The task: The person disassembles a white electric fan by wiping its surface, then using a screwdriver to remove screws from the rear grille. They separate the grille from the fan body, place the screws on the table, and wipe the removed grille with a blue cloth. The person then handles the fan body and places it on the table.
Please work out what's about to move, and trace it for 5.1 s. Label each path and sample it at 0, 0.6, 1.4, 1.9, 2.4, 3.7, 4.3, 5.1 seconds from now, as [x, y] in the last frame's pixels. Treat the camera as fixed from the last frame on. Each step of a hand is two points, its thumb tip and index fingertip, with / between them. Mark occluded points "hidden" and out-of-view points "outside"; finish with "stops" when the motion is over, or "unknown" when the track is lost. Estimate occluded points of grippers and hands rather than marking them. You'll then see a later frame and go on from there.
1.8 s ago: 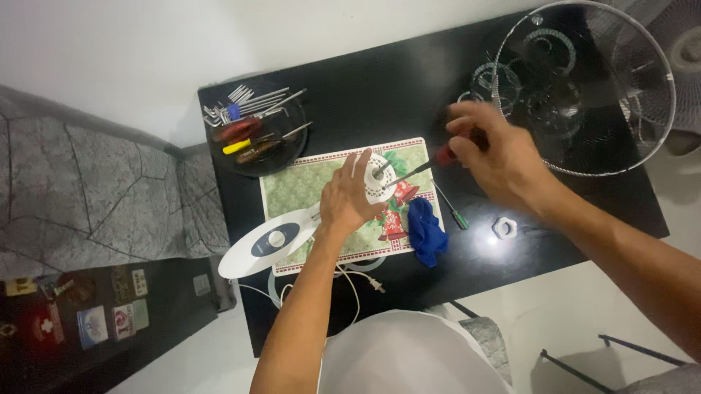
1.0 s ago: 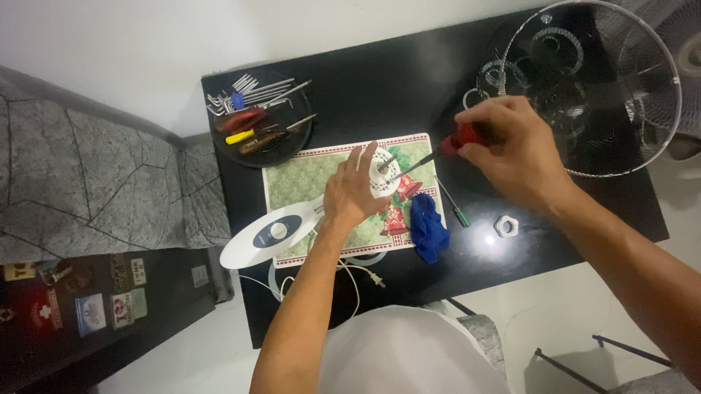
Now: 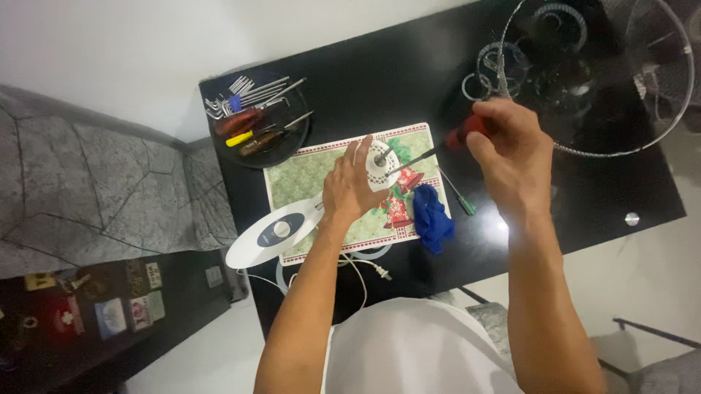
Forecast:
red-handled screwdriver: [450, 142] [449, 160] [438, 146] [442, 150] [442, 153] [436, 149] [441, 151] [440, 154]
right hand: [470, 141]/[480, 111] [463, 165]/[465, 130] [443, 143]/[456, 106] [441, 143]/[459, 101] [444, 157]/[453, 118] [437, 154]/[442, 115] [440, 151]/[451, 114] [439, 159]/[445, 123]

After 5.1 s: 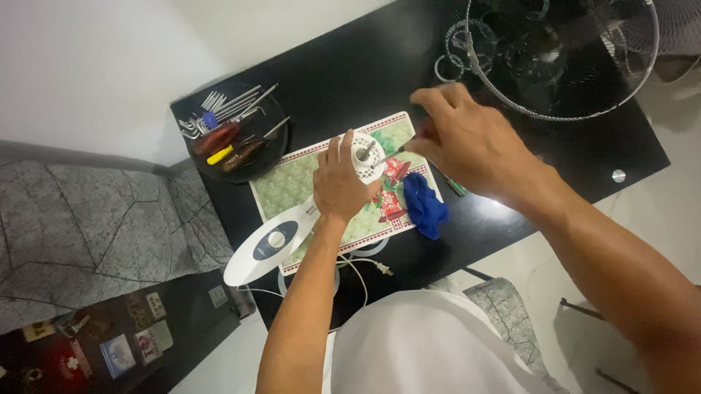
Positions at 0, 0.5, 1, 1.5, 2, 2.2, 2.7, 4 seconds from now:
red-handled screwdriver: [416, 138] [409, 139] [488, 171] [402, 220] [389, 227] [389, 227] [390, 227] hidden
round white plastic motor grille: [365, 159] [365, 159] [365, 159] [365, 159] [369, 157] [371, 154] [373, 152] [425, 171]
left hand: [378, 183]/[350, 133] [380, 181]/[350, 132] [380, 189]/[351, 134] [382, 186]/[353, 134] [385, 183]/[355, 131] [388, 181]/[358, 127] [391, 179]/[360, 125] [429, 205]/[429, 143]
right hand: [417, 144]/[417, 106] [419, 150]/[409, 127] [496, 178]/[496, 165] [422, 214]/[424, 210] [400, 232]/[401, 217] [400, 234]/[401, 218] [403, 244]/[400, 216] [448, 155]/[433, 147]

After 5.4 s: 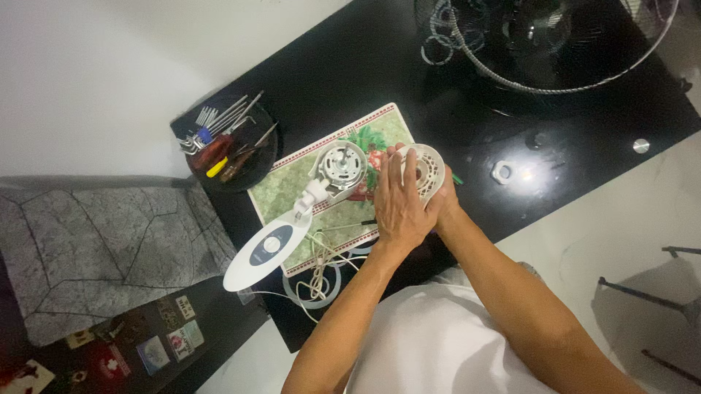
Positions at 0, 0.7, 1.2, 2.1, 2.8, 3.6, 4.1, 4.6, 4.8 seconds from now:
round white plastic motor grille: [417, 174] [423, 172] [422, 173] [420, 167] [421, 166] [385, 155] [387, 160] [384, 170] [383, 172]
left hand: [444, 192]/[410, 151] [448, 193]/[428, 154] [443, 194]/[418, 149] [446, 193]/[401, 157] [445, 193]/[405, 156] [352, 159]/[382, 140] [350, 162]/[384, 144] [350, 171]/[387, 158] [351, 173]/[387, 160]
right hand: [427, 156]/[402, 148] [424, 166]/[412, 158] [434, 152]/[416, 150] [429, 151]/[413, 149] [428, 151]/[414, 148] [433, 171]/[426, 181] [523, 170]/[515, 167] [524, 169]/[517, 165] [528, 174]/[522, 160]

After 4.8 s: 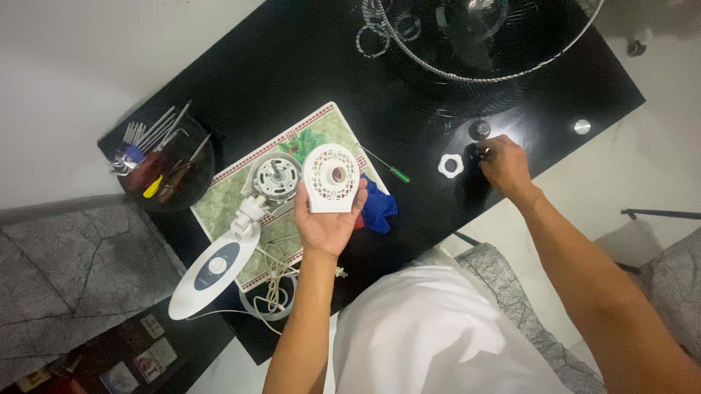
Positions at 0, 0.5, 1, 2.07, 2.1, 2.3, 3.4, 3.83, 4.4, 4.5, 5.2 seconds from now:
round white plastic motor grille: [332, 177] [364, 184] [398, 181] [380, 190] [380, 190] [382, 191] [387, 195] stops
white plastic lock nut: [450, 165] [450, 165] [450, 165] [450, 165] [450, 165] [448, 163] [519, 158] [509, 146] [499, 139] stops
round black blade cap: [479, 129] [479, 129] [479, 129] [479, 129] [479, 129] [479, 129] [479, 129] [479, 129] [546, 127] [543, 130] [522, 129]
left hand: [297, 183]/[336, 164] [337, 185]/[363, 173] [389, 182]/[389, 166] [374, 192]/[373, 177] [374, 192]/[374, 177] [376, 193]/[375, 178] [381, 198]/[379, 182] [384, 196]/[382, 181] [383, 196]/[379, 181] [383, 196]/[379, 181] [392, 199]/[377, 177]
right hand: [487, 159]/[480, 146] [453, 188]/[465, 171] [469, 191]/[481, 173] [469, 169]/[479, 145] [453, 177]/[463, 150] [435, 184]/[437, 166] [506, 165]/[532, 148] [512, 157]/[522, 143] [545, 133]/[551, 114] [538, 140]/[548, 123] [482, 175]/[486, 163]

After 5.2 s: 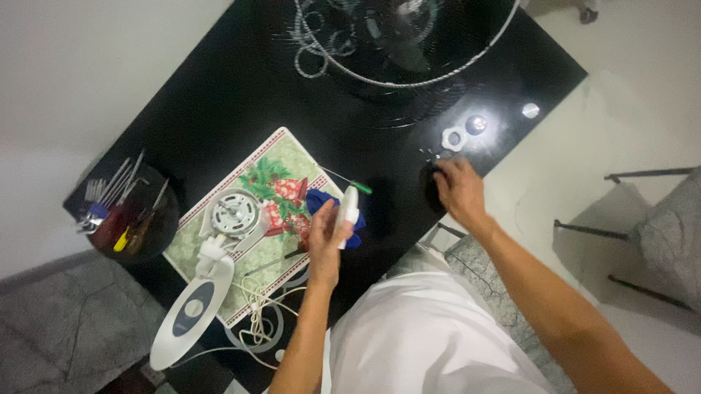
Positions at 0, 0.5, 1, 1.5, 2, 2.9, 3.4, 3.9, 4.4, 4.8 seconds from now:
round white plastic motor grille: [347, 214] [336, 232] [282, 297] [271, 287] [277, 287] [249, 295] [239, 296] [228, 282] [217, 275] [210, 282]
blue cloth: [329, 211] [329, 211] [306, 218] [319, 223] [256, 268] [241, 287] [215, 305] [251, 281] [227, 306] [238, 296]
left hand: [349, 220]/[333, 198] [339, 246]/[288, 216] [234, 295]/[273, 260] [224, 280]/[272, 253] [233, 266]/[274, 242] [211, 270]/[246, 245] [194, 277]/[234, 246] [182, 271]/[224, 232] [165, 282]/[206, 234] [153, 283]/[196, 234]
right hand: [436, 174]/[438, 161] [350, 227]/[342, 223] [317, 227]/[314, 202] [332, 211]/[331, 199] [266, 286]/[257, 260] [247, 317]/[224, 302] [246, 324]/[222, 319] [277, 303]/[255, 302] [231, 324]/[209, 317] [260, 308]/[243, 299]

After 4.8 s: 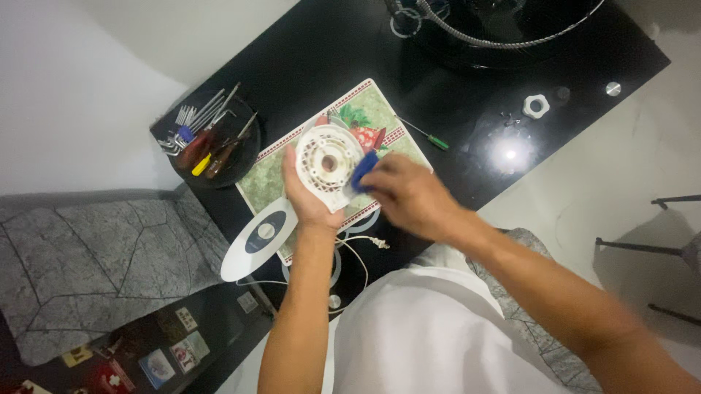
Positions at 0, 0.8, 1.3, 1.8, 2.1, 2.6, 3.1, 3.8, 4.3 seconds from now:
blue cloth: [365, 172] [360, 176] [347, 176] [326, 158] [330, 140] [374, 155] [359, 169] [345, 187] [338, 190]
left hand: [287, 148]/[326, 119] [287, 151]/[327, 121] [300, 144]/[335, 117] [298, 144]/[335, 121] [304, 147]/[338, 125] [279, 153]/[319, 121] [291, 150]/[328, 117] [282, 143]/[324, 112] [286, 147]/[322, 115]
right hand: [373, 197]/[362, 182] [365, 197]/[359, 182] [337, 178]/[342, 162] [344, 188]/[323, 174] [344, 176]/[325, 158] [373, 142]/[370, 127] [354, 166]/[357, 149] [356, 207]/[339, 199] [346, 212]/[326, 201]

